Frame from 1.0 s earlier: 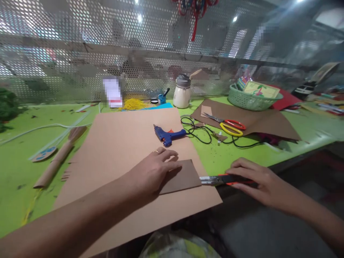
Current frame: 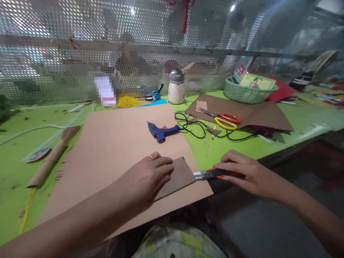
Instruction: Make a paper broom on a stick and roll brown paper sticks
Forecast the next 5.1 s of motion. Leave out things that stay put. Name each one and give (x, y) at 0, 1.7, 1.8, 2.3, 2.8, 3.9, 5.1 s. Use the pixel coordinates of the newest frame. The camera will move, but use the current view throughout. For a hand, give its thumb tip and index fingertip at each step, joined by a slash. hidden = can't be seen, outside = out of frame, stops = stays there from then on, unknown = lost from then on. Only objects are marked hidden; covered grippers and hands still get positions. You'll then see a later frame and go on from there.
orange and black utility knife: (215, 174) (219, 181) (219, 182) (219, 184) (224, 189) (217, 194) (210, 191)
brown paper rectangle: (172, 178) hidden (174, 179) (174, 179) (175, 179) (174, 180) (176, 187)
right hand: (226, 176)/(213, 169) (226, 184)/(212, 175) (228, 186)/(214, 177) (229, 189)/(215, 180) (235, 195)/(220, 185) (231, 200)/(215, 188) (222, 196)/(208, 186)

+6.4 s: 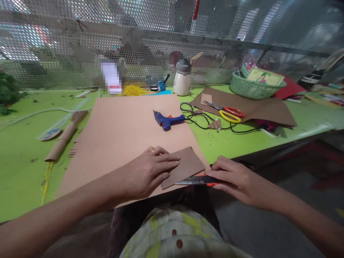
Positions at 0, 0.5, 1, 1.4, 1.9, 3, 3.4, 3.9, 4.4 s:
orange and black utility knife: (204, 180) (199, 180) (198, 181) (191, 181) (216, 162) (212, 112) (209, 113) stops
brown paper rectangle: (181, 167) (180, 167) (180, 167) (178, 167) (179, 169) (179, 156) (162, 142) (163, 138) (164, 137)
small brown paper scrap: (215, 125) (215, 125) (215, 125) (215, 125) (215, 125) (215, 125) (214, 125) (230, 125) hidden
left hand: (169, 175)/(183, 163) (169, 174)/(183, 163) (167, 172)/(183, 165) (165, 177)/(183, 165) (167, 172)/(182, 165) (165, 170)/(180, 149) (154, 149)/(162, 129) (156, 147)/(162, 128) (158, 145)/(163, 130)
right hand: (216, 184)/(204, 179) (208, 184)/(197, 179) (210, 186)/(197, 180) (202, 185)/(193, 181) (223, 166)/(211, 158) (211, 127)/(213, 129) (218, 129)/(217, 131) (233, 128)/(231, 135) (229, 131)/(226, 134)

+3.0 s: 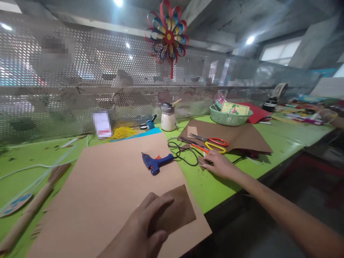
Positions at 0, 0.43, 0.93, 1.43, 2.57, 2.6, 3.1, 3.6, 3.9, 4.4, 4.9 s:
brown paper rectangle: (173, 211) (154, 193) (154, 188) (155, 187) (156, 191) (156, 192) (156, 193) (157, 190) (150, 188) (135, 173) (140, 174)
small brown paper scrap: (203, 163) (203, 165) (217, 165) hidden hidden hidden hidden hidden hidden hidden hidden
left hand: (158, 235)/(173, 201) (145, 205)/(153, 177) (146, 203)/(153, 176) (148, 201)/(153, 178) (144, 207)/(157, 181) (144, 207)/(157, 182) (145, 208)/(157, 186) (148, 205)/(157, 183) (145, 204)/(149, 180) (120, 170)/(126, 160) (129, 180)/(135, 170)
right hand: (203, 163)/(205, 165) (209, 165)/(209, 167) (222, 164)/(223, 171) (219, 169)/(217, 171) (190, 132)/(189, 128) (191, 132)/(191, 127) (228, 156)/(230, 159) unknown

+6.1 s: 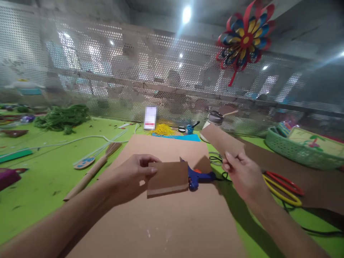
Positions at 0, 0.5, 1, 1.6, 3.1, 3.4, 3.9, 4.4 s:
brown paper rectangle: (167, 178) (175, 216) (175, 211) (176, 206) (178, 204) (177, 205) (178, 208) (178, 209)
brown paper rectangle: (222, 142) (213, 141) (208, 134) (186, 149) hidden (231, 165) (229, 171) (229, 171)
blue hot glue gun: (196, 177) (196, 177) (196, 177) (183, 161) (179, 145) stops
left hand: (160, 172)/(162, 166) (171, 197)/(173, 191) (162, 196)/(170, 191) (161, 196)/(170, 191) (173, 188)/(169, 187) (174, 188)/(169, 190) (172, 189)/(170, 191) (168, 193)/(171, 192)
right hand: (224, 153)/(231, 160) (217, 153)/(222, 156) (217, 148)/(217, 151) (193, 150)/(191, 150) unknown

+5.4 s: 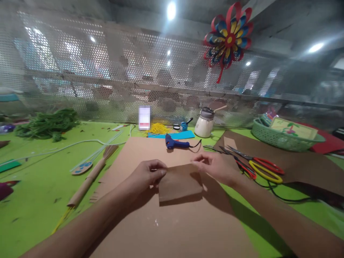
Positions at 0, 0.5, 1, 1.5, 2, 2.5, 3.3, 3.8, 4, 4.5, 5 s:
brown paper rectangle: (180, 182) (176, 172) (176, 171) (176, 172) (176, 175) (187, 192) (190, 196) (189, 201) (188, 206) (188, 210) (190, 214)
left hand: (172, 171)/(168, 173) (168, 163)/(163, 165) (167, 163)/(163, 165) (166, 163)/(162, 166) (166, 164)/(162, 167) (176, 175)/(172, 178) (183, 180)/(183, 178) (180, 178)/(180, 184) (188, 185)/(183, 186) (188, 191)/(181, 192) (191, 188)/(196, 206)
right hand: (193, 164)/(194, 167) (197, 173)/(199, 190) (200, 163)/(199, 176) (194, 174)/(202, 182) (192, 173)/(198, 182) (192, 176)/(192, 178) (194, 180)/(195, 177) (195, 184)/(194, 186) (194, 188)/(191, 190) (193, 189)/(191, 192) (193, 189)/(194, 193)

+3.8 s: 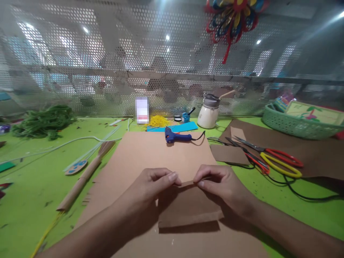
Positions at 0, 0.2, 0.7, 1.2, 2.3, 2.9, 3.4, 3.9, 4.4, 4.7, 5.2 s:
brown paper rectangle: (189, 205) (188, 211) (189, 215) (191, 222) (193, 219) (193, 223) (194, 219) (195, 213) (196, 221) (198, 221) (198, 218)
left hand: (178, 178)/(179, 185) (188, 187)/(182, 186) (188, 193)/(180, 193) (192, 191)/(197, 211) (187, 194)/(187, 214) (190, 200)/(193, 209) (191, 196)/(191, 208) (192, 190)/(183, 206) (190, 197)/(184, 216) (190, 197)/(184, 218) (189, 195)/(182, 214)
right hand: (197, 184)/(195, 186) (196, 188)/(192, 191) (194, 189)/(193, 193) (195, 190)/(195, 194) (196, 184)/(192, 184) (190, 193)/(195, 194) (191, 187)/(198, 192) (193, 184)/(196, 184) (190, 200)/(197, 199) (191, 192)/(200, 195) (193, 189)/(202, 193)

